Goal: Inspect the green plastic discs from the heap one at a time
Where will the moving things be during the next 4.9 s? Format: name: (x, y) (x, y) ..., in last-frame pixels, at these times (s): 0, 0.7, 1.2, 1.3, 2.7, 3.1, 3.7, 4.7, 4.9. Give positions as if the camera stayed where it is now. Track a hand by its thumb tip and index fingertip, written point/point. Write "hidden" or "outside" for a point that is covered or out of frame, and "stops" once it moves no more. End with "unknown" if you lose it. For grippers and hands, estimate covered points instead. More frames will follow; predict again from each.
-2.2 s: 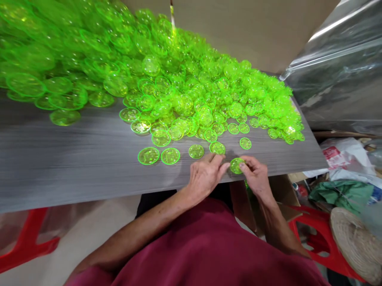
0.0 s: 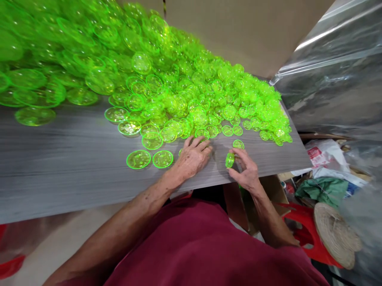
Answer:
green plastic disc: (230, 160) (234, 164) (229, 165) (229, 165) (255, 172) hidden hidden hidden hidden
green plastic disc: hidden hidden hidden hidden hidden (206, 149) (221, 149) (222, 151) (226, 153)
left hand: (208, 154)/(213, 150) (207, 155)/(212, 150) (208, 153)/(212, 150) (208, 153)/(212, 150) (206, 155)/(211, 150) (207, 150)/(210, 144) (195, 139)/(200, 139) (218, 164)/(222, 156) (218, 164)/(223, 157)
right hand: (229, 168)/(230, 149) (233, 168)/(230, 149) (236, 150)/(233, 131) (235, 151)/(231, 133) (249, 168)/(252, 163) (268, 172)/(270, 167) (224, 157)/(218, 148) (241, 141)/(235, 139) (237, 155)/(232, 151)

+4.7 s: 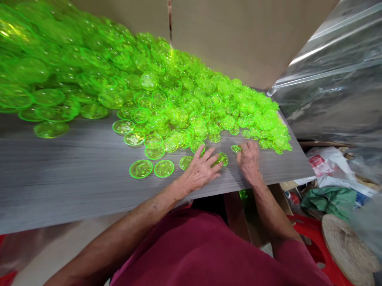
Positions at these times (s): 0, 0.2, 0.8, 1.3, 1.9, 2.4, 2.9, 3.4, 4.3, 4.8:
green plastic disc: (222, 160) (226, 162) (226, 165) (209, 158) hidden hidden hidden hidden hidden hidden
green plastic disc: (236, 149) (237, 151) (239, 159) (211, 150) (197, 155) (195, 156) stops
left hand: (218, 173)/(222, 165) (218, 173)/(223, 165) (225, 172)/(223, 160) (206, 164)/(204, 156) (203, 165)/(205, 154) (200, 161)/(200, 159) (201, 160)/(201, 158) (200, 164)/(201, 157) (200, 166)/(202, 158) (201, 167)/(203, 158)
right hand: (240, 150)/(235, 147) (237, 164)/(232, 160) (236, 163)/(233, 152) (213, 155)/(209, 149) (210, 164)/(205, 149) (208, 165)/(200, 157) (209, 165)/(200, 154) (205, 166)/(199, 154) (205, 167)/(201, 156) (205, 168)/(202, 157)

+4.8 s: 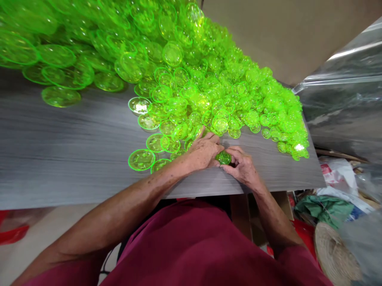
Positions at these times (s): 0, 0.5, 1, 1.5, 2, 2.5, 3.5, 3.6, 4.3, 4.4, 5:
green plastic disc: (224, 157) (220, 155) (220, 155) (220, 155) (230, 154) (229, 156) (236, 151) (236, 152) (233, 149) (231, 149) (240, 145)
left hand: (217, 162)/(220, 153) (211, 159)/(215, 152) (210, 158)/(213, 152) (210, 159)/(212, 153) (209, 162)/(216, 150) (224, 165)/(235, 148) (233, 168)/(238, 151) (233, 169)/(238, 151) (227, 158)/(234, 147) (228, 157)/(232, 150) (230, 155)/(232, 146)
right hand: (222, 164)/(221, 153) (235, 149)/(229, 141) (235, 141)/(232, 128) (237, 142)/(234, 138) (229, 164)/(228, 150) (233, 167)/(235, 149) (227, 167)/(231, 147) (227, 168)/(231, 148) (229, 159)/(229, 144) (229, 159)/(228, 145) (234, 155)/(235, 144)

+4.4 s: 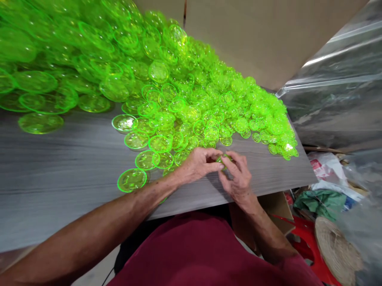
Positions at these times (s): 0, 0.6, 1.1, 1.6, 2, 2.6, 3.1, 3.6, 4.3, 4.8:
green plastic disc: (223, 162) (228, 158) (233, 155) (230, 155) (230, 155) (226, 155) (228, 162) (231, 162) (228, 160) (243, 170)
left hand: (223, 166)/(226, 158) (224, 164)/(226, 155) (224, 161)/(222, 156) (223, 161)/(228, 149) (223, 160)/(228, 149) (224, 161)/(232, 151) (225, 167)/(229, 158) (226, 167)/(229, 159) (225, 160)/(228, 160) (203, 122)/(206, 128)
right hand: (223, 168)/(221, 155) (228, 164)/(227, 153) (227, 163)/(231, 151) (220, 165)/(229, 150) (221, 165)/(231, 150) (223, 163)/(226, 152) (227, 167)/(226, 156) (225, 168)/(225, 159) (223, 164)/(222, 162) (247, 165)/(246, 164)

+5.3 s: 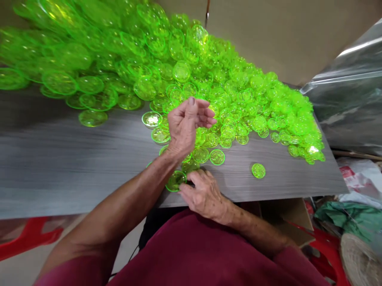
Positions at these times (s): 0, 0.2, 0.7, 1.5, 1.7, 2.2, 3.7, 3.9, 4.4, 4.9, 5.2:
green plastic disc: (175, 181) (194, 176) (231, 167) (248, 159) (249, 159) (245, 159) (245, 160) (245, 160) (244, 162) (242, 161) (238, 160)
green plastic disc: (217, 156) (217, 156) (222, 157) (227, 158) (227, 158) (232, 156) (239, 160) (239, 160) hidden hidden hidden
left hand: (191, 88)/(208, 106) (199, 88)/(211, 107) (230, 160)/(234, 162) (224, 169)/(225, 156) (224, 165)/(224, 154) (228, 163)/(239, 147) (239, 170)/(245, 155) (239, 169)/(246, 154) (241, 170)/(246, 156) (240, 171)/(245, 156) (241, 169)/(242, 156)
right hand: (179, 191)/(183, 190) (202, 182)/(199, 185) (235, 173)/(231, 176) (251, 160)/(249, 151) (255, 162)/(248, 151) (243, 164)/(244, 151) (241, 170)/(247, 152) (241, 170)/(247, 153) (240, 172)/(245, 154) (241, 172)/(244, 155) (242, 169)/(238, 161)

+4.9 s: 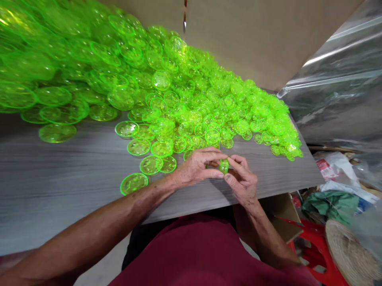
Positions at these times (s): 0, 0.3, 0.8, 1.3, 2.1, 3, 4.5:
left hand: (225, 174)/(229, 159) (226, 173)/(227, 160) (225, 167)/(225, 162) (225, 164)/(222, 166) (224, 168)/(229, 163) (223, 176)/(228, 162) (226, 178)/(221, 161)
right hand: (226, 176)/(228, 159) (227, 172)/(223, 165) (221, 170)/(220, 153) (220, 170)/(221, 154) (222, 174)/(225, 165) (218, 182)/(222, 161) (225, 185)/(225, 160)

